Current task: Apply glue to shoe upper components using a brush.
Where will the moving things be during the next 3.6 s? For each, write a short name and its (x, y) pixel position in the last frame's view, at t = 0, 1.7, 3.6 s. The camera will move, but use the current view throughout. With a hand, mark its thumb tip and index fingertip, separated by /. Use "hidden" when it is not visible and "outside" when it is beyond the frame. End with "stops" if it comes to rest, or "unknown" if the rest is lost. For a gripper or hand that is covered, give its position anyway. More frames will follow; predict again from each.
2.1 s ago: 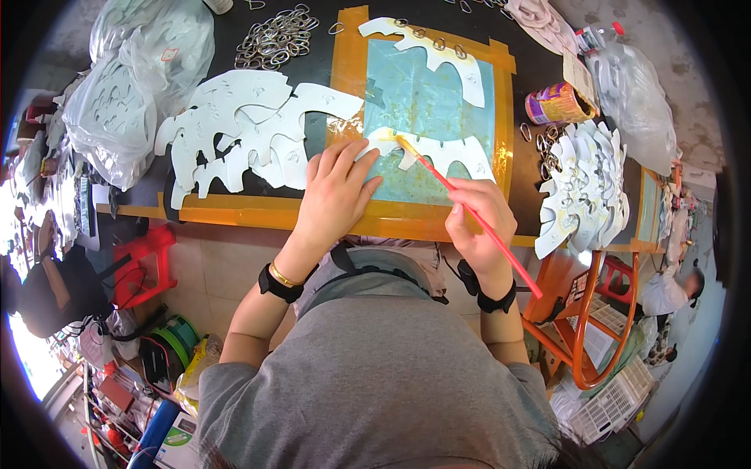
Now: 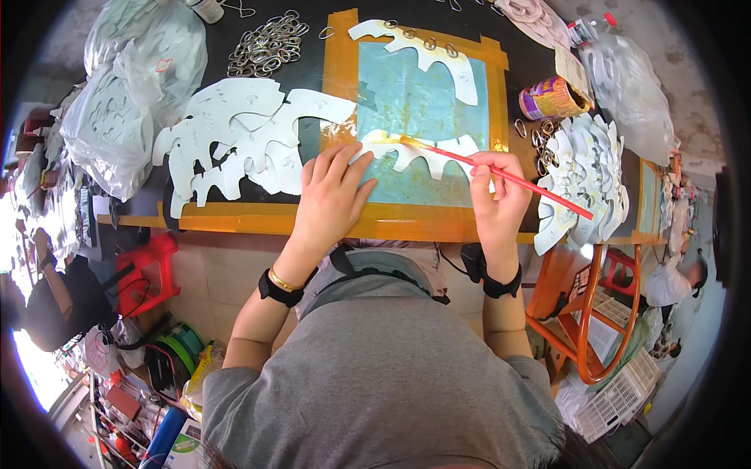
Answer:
red-handled glue brush: (495, 171) (493, 177) (499, 194)
right hand: (476, 169)/(477, 163) (469, 173)/(470, 167) (478, 188)/(483, 180)

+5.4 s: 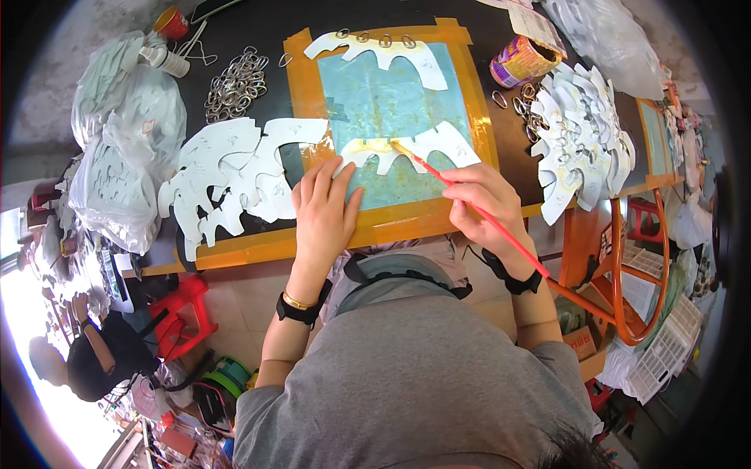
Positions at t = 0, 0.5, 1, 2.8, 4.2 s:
red-handled glue brush: (472, 204) (472, 202) (472, 204) (494, 188) (450, 191)
right hand: (456, 199)/(453, 194) (455, 198)/(452, 190) (455, 195)/(453, 189) (470, 184)/(469, 176) (419, 184)/(420, 177)

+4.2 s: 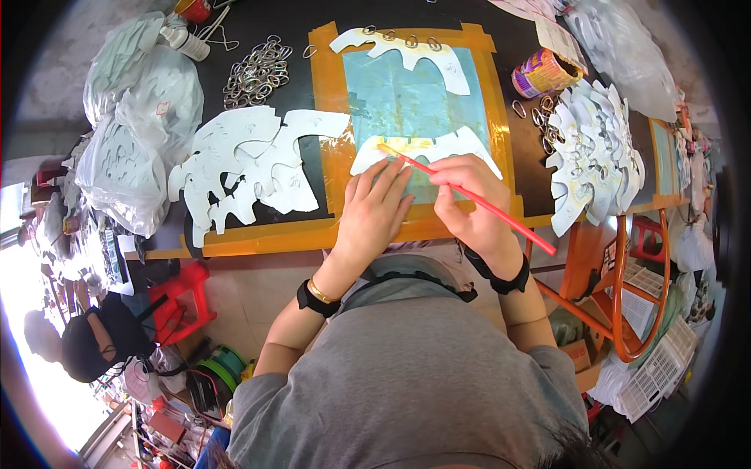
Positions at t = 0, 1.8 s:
red-handled glue brush: (468, 195) (484, 192)
right hand: (438, 185)/(440, 179) (454, 182)/(456, 173)

